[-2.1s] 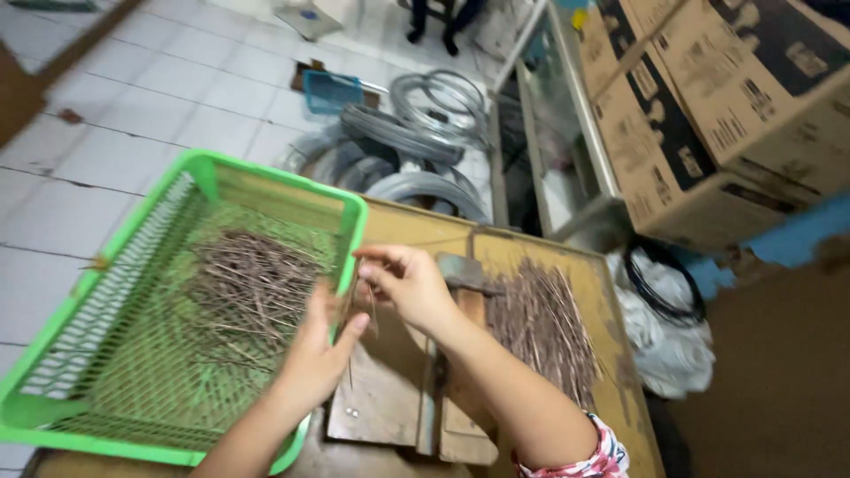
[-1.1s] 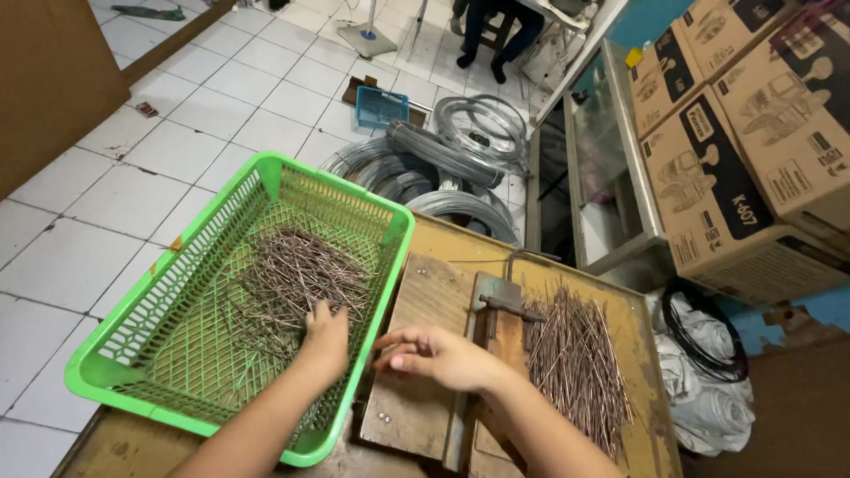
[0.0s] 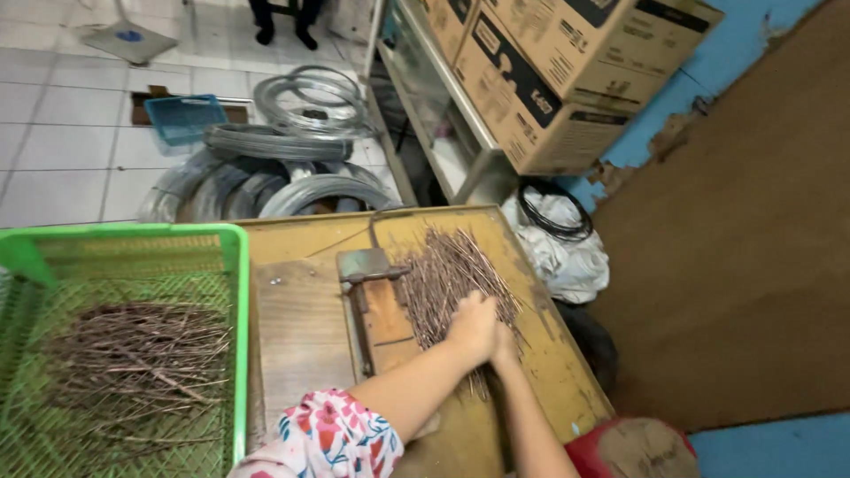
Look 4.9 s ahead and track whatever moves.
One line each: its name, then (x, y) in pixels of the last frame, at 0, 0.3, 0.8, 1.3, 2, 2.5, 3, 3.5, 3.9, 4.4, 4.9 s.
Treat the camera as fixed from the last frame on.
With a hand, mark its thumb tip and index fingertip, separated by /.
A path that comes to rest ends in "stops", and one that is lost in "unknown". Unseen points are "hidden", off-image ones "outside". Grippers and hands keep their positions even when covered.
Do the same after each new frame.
small bunch of copper wires: hidden hidden hidden (476, 302) (473, 278) (472, 298) (487, 281) (494, 285) (481, 291) (474, 290) (473, 290)
left hand: (493, 327)/(488, 316) (494, 333)/(480, 319) (499, 331)/(476, 322) (479, 292)/(481, 285) (471, 290)/(475, 280) (478, 303)/(478, 298) (484, 293)/(482, 279) (496, 295)/(493, 282) (487, 292)/(483, 281) (485, 292)/(482, 282) (479, 292)/(480, 279)
right hand: (474, 339)/(477, 333) (479, 338)/(475, 332) (493, 350)/(489, 338) (473, 349)/(472, 332) (450, 352)/(448, 339) (467, 352)/(462, 344) (491, 316)/(498, 301) (488, 314)/(494, 301) (475, 316)/(484, 301) (463, 316)/(472, 304) (463, 328)/(472, 315)

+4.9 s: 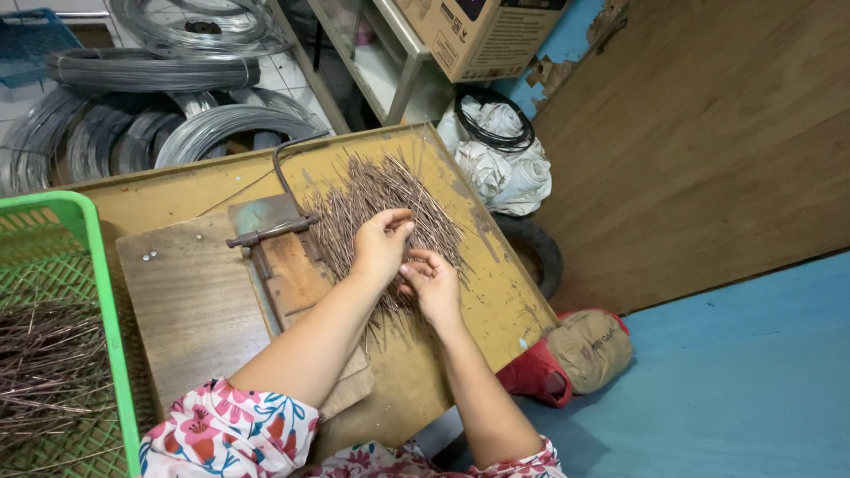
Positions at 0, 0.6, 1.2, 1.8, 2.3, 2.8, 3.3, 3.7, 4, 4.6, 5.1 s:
small bunch of copper wires: (408, 223) (402, 217) (413, 217) (394, 204) (396, 207) (388, 206) (395, 207) (397, 193) (295, 137) (250, 147) (252, 161)
left hand: (414, 225)/(413, 210) (405, 215)/(402, 198) (414, 218)/(411, 204) (395, 209)/(390, 189) (399, 210)/(394, 193) (391, 208)/(388, 190) (396, 211)/(394, 195) (404, 196)/(400, 178) (305, 134)/(299, 114) (257, 146)/(255, 136) (266, 175)/(259, 165)
right hand: (402, 266)/(411, 250) (396, 281)/(402, 266) (400, 277)/(406, 263) (396, 294)/(407, 244) (405, 289)/(401, 274) (407, 283)/(404, 271) (403, 290)/(401, 275) (395, 241)/(402, 216) (297, 183)/(300, 153) (256, 185)/(256, 168) (261, 213)/(262, 175)

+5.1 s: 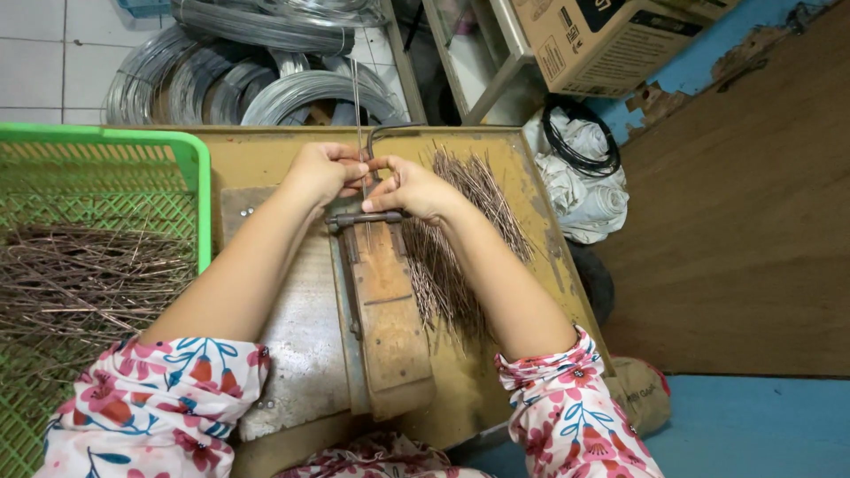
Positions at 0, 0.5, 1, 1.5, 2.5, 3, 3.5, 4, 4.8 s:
small bunch of copper wires: (361, 153) (365, 173) (370, 183) (368, 185) (374, 193) (373, 192) (372, 185) (372, 193) (372, 194)
left hand: (370, 169)/(364, 157) (368, 169)/(344, 145) (385, 260)/(303, 179) (392, 274)/(309, 193) (394, 287)/(321, 200) (398, 291)/(319, 191) (373, 153)/(368, 137) (393, 170)/(334, 125) (382, 244)/(311, 152)
right hand: (361, 210)/(366, 168) (361, 204)/(366, 169) (362, 210)/(362, 197) (361, 192)/(362, 195) (369, 190)/(368, 190) (369, 193)/(369, 192) (370, 191)/(370, 189) (367, 193)/(367, 188) (405, 188)/(406, 201)

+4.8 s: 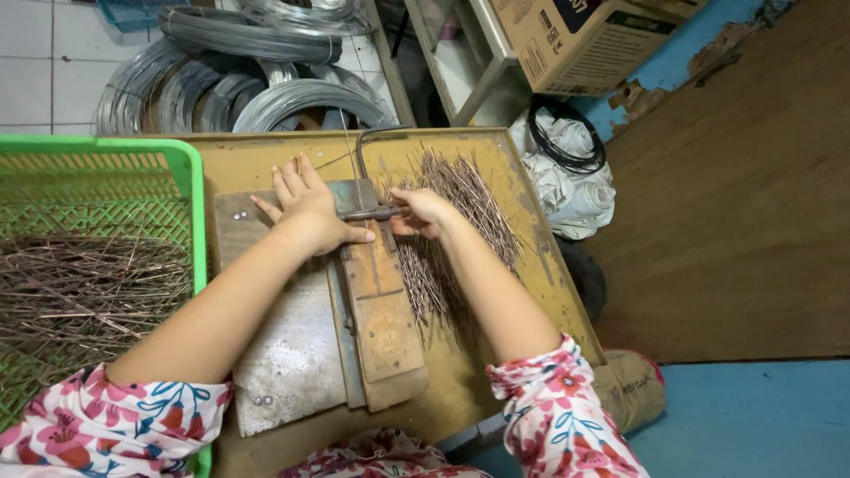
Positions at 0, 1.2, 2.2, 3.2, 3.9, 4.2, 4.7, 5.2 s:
small bunch of copper wires: (359, 197) (360, 198) (365, 231) (372, 284) (371, 277) (367, 277) (367, 279) (353, 251)
metal lever handle of the bending jig: (359, 145) (365, 93) (442, 125) (463, 371) (408, 108) (375, 51) (367, 156) (367, 156)
left hand: (371, 245)/(298, 157) (350, 137)/(350, 125) (333, 181)/(365, 199) (375, 281)/(369, 273) (377, 270)/(383, 269) (375, 273)/(380, 269) (373, 273)/(381, 270) (354, 255)/(369, 252)
right hand: (393, 190)/(395, 204) (364, 164)/(382, 169) (407, 157)/(411, 146) (420, 250)/(427, 255) (400, 149)/(396, 138) (370, 152)/(376, 155) (349, 203)/(331, 198) (367, 213)/(348, 202)

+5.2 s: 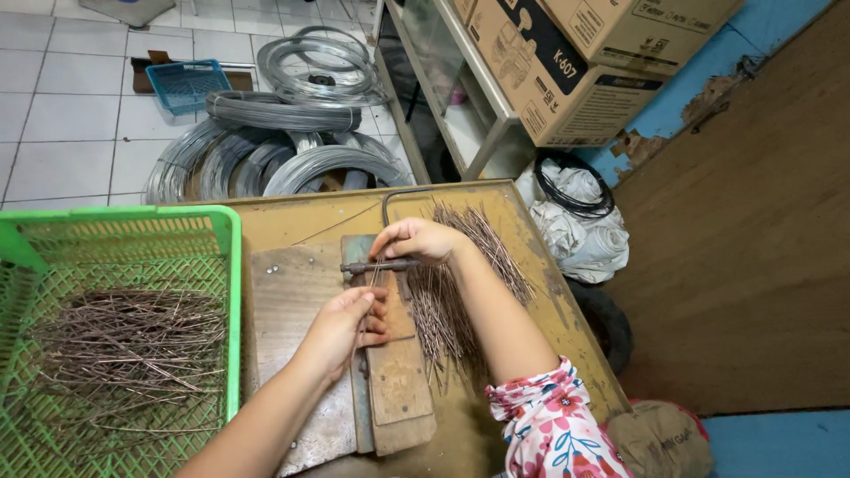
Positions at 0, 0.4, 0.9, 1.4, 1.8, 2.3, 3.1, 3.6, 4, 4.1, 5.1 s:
small bunch of copper wires: (371, 292) (374, 250) (408, 236) (382, 270) (378, 265) (377, 262) hidden hidden hidden hidden hidden
left hand: (371, 296)/(385, 292) (361, 288)/(374, 289) (356, 276)/(364, 253) (369, 287)/(378, 266) (365, 286)/(360, 263) (360, 284)/(361, 266) (286, 335)/(207, 312) (414, 311)/(355, 260) (383, 296)/(335, 262) (389, 297)/(340, 261) (412, 306)/(356, 265)
right hand: (382, 258)/(366, 248) (393, 202)/(391, 186) (401, 206)/(400, 165) (388, 239)/(387, 205) (381, 238)/(385, 202) (378, 237)/(376, 199) (400, 248)/(399, 229) (415, 246)/(418, 243) (409, 316)/(412, 293) (411, 315)/(412, 292) (444, 297)/(448, 278)

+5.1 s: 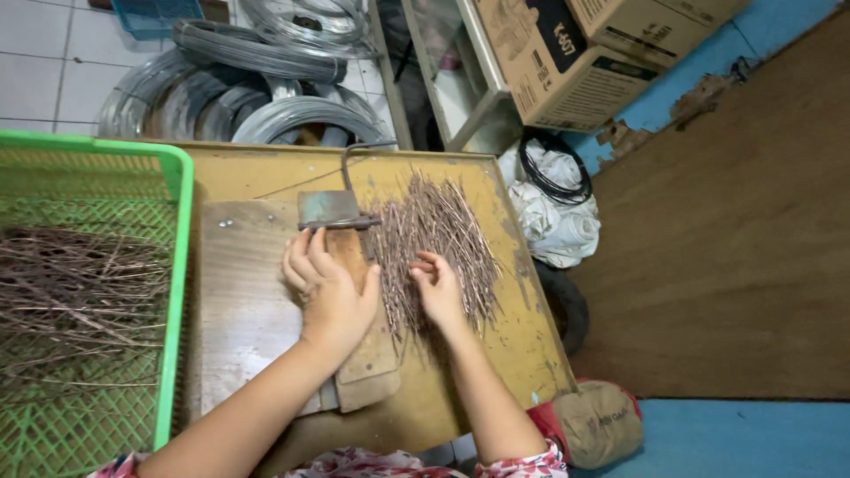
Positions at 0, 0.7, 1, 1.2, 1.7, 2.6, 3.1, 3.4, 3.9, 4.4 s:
small bunch of copper wires: hidden hidden hidden (445, 242) (447, 200) (436, 199) (444, 205) (447, 203) (446, 197) (436, 197)
left hand: (377, 276)/(321, 229) (432, 270)/(425, 264) (445, 274)/(434, 268) (453, 253)/(438, 246) (440, 214)/(446, 194) (436, 213)/(435, 193) (446, 213)/(444, 192) (447, 207)/(447, 186) (447, 208)/(448, 189) (438, 211)/(436, 189)
right hand: (413, 270)/(419, 250) (433, 308)/(434, 296) (437, 293)/(433, 279) (441, 276)/(441, 259) (431, 280)/(436, 268) (448, 286)/(448, 276) (458, 255)/(462, 241) (443, 244)/(448, 232) (434, 254)/(438, 241) (420, 278)/(428, 260)

